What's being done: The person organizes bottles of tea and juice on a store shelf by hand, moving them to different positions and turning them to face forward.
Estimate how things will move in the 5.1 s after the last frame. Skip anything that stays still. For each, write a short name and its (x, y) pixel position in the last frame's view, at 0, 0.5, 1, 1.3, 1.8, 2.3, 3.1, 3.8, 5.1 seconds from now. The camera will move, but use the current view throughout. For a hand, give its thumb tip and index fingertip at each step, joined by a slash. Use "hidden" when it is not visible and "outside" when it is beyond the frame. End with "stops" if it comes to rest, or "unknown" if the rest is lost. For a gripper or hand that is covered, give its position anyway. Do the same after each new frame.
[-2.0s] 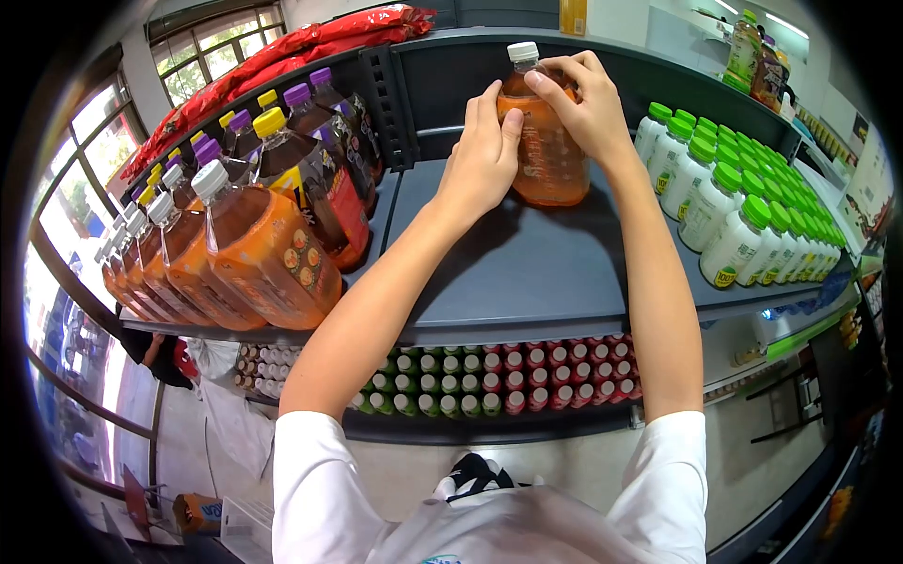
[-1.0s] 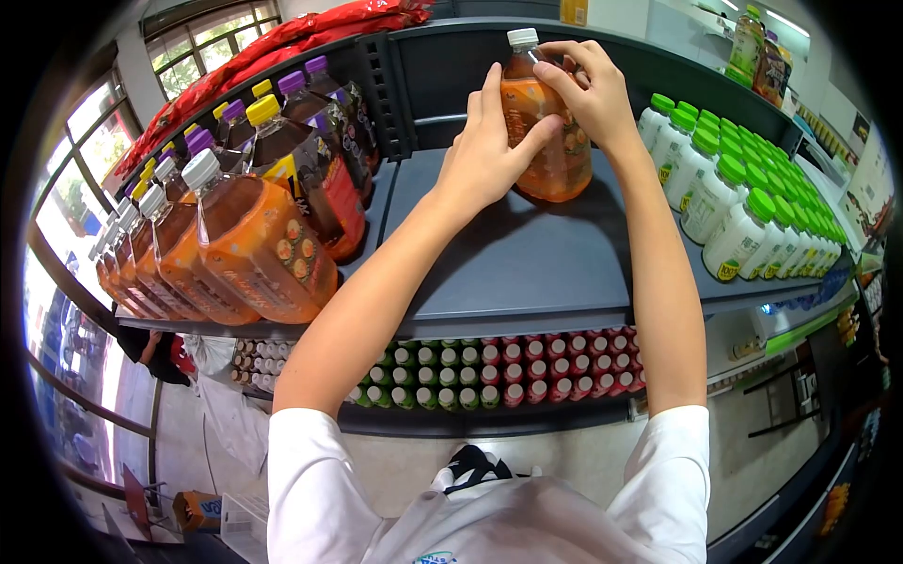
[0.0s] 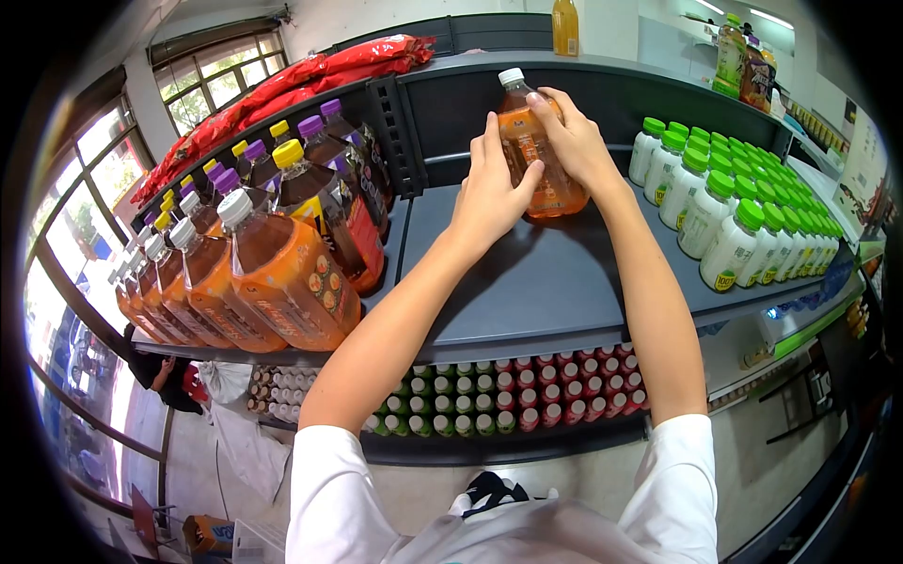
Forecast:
left hand: (539, 164)/(487, 112) (533, 162)/(483, 119) (532, 162)/(482, 119) (536, 167)/(490, 124) (540, 173)/(504, 132) (541, 175)/(504, 130) (549, 187)/(504, 128) (548, 208)/(503, 126) (533, 179)/(501, 122)
right hand: (531, 95)/(541, 91) (513, 115)/(544, 102) (513, 116)/(548, 106) (520, 111)/(557, 109) (528, 109)/(565, 114) (527, 111)/(568, 111) (526, 115)/(569, 109) (523, 116)/(564, 112) (524, 115)/(566, 99)

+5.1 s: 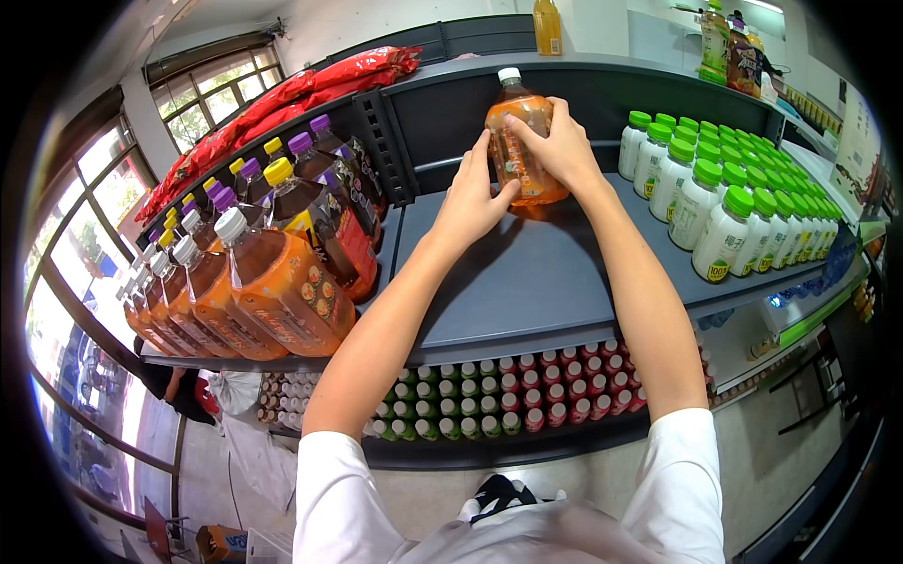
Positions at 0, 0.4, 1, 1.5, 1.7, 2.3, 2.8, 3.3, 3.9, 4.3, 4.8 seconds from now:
left hand: (518, 181)/(483, 127) (510, 172)/(478, 125) (513, 164)/(474, 124) (508, 151)/(471, 122) (502, 144)/(465, 118) (499, 137)/(478, 118) (511, 140)/(477, 117) (529, 158)/(478, 121) (526, 154)/(478, 120) (521, 165)/(484, 133) (526, 184)/(494, 141)
right hand: (505, 119)/(549, 98) (501, 122)/(544, 96) (502, 123)/(537, 84) (499, 127)/(524, 86) (498, 126)/(518, 91) (501, 117)/(508, 97) (508, 111)/(506, 102) (509, 108)/(507, 105) (509, 104)/(506, 104) (510, 115)/(526, 104) (510, 116)/(528, 106)

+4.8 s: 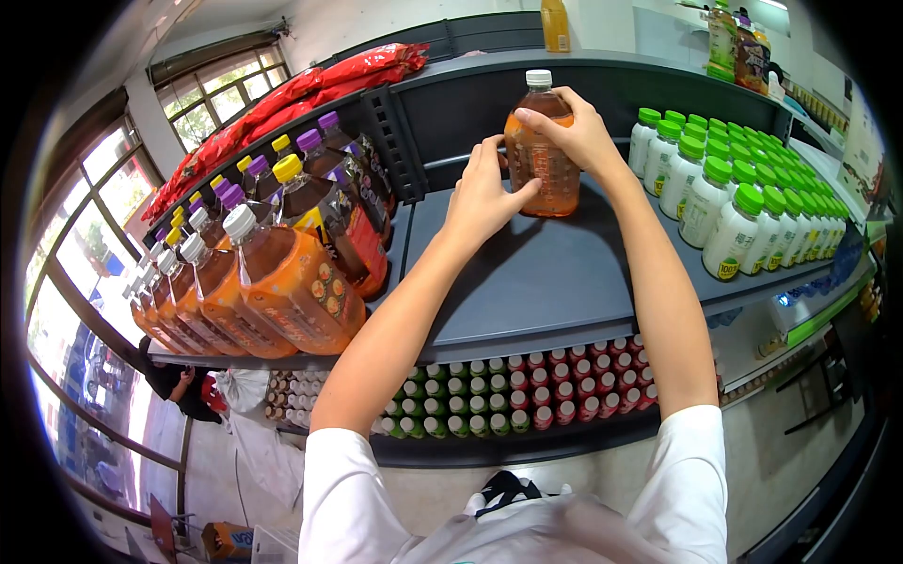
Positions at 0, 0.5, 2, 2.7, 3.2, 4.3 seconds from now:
orange tea bottle with white cap: (543, 151) (544, 153) (601, 134) (605, 128) stops
left hand: (537, 180)/(504, 137) (534, 186)/(505, 152) (562, 200)/(550, 147) (566, 203)/(552, 157) (566, 207)/(555, 170) (561, 203)/(556, 174)
right hand: (520, 112)/(538, 102) (520, 109)/(543, 99) (578, 110)/(622, 78) (584, 142)/(623, 79) (585, 138)/(626, 79) (591, 132)/(632, 84)

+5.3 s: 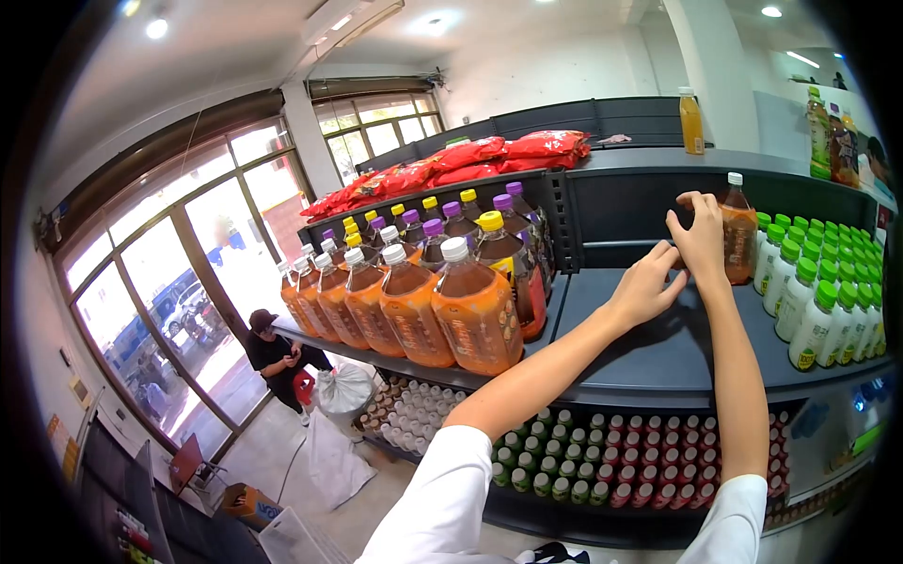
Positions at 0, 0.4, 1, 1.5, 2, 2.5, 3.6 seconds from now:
right hand: (674, 210)/(683, 197) (664, 218)/(673, 212) (661, 224)/(670, 203) (660, 223)/(667, 202) (660, 224)/(666, 208) (658, 225)/(666, 210) unknown

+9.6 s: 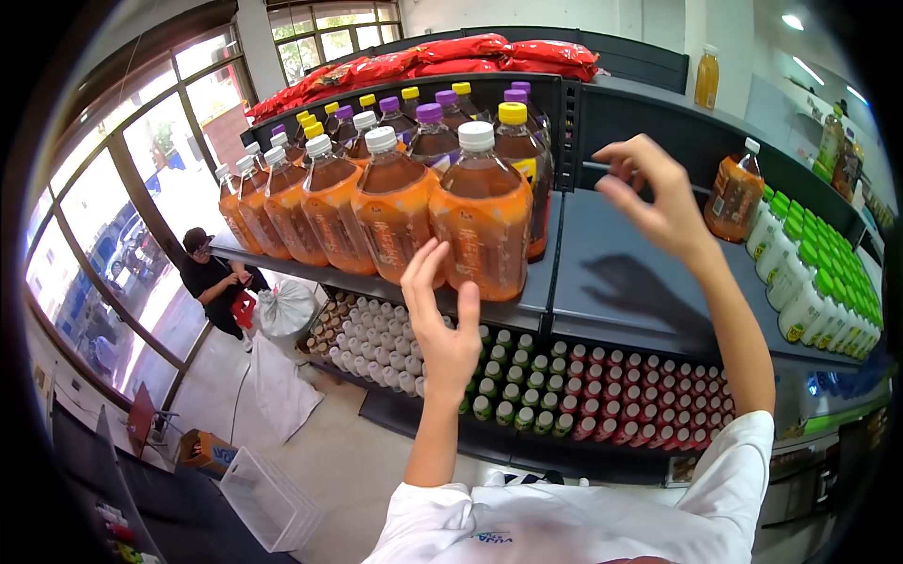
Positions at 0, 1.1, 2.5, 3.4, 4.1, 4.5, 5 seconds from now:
orange tea bottle with white cap: (481, 221) (552, 241) (749, 209) (754, 221) stops
orange tea bottle with white cap: (395, 214) (395, 214) (395, 214) (395, 214) (375, 283) (406, 341) (685, 314)
left hand: (467, 276)/(444, 242) (572, 341)/(489, 257) (747, 275)/(731, 239) (411, 273)/(363, 243) (406, 301)/(365, 279) (437, 311)/(369, 283) (690, 335)/(615, 253)
right hand: (603, 183)/(605, 154) (540, 288)/(575, 175) (737, 214)/(784, 181) (413, 219)/(423, 140) (378, 299)/(356, 231) (405, 366)/(377, 330) (695, 369)/(763, 266)

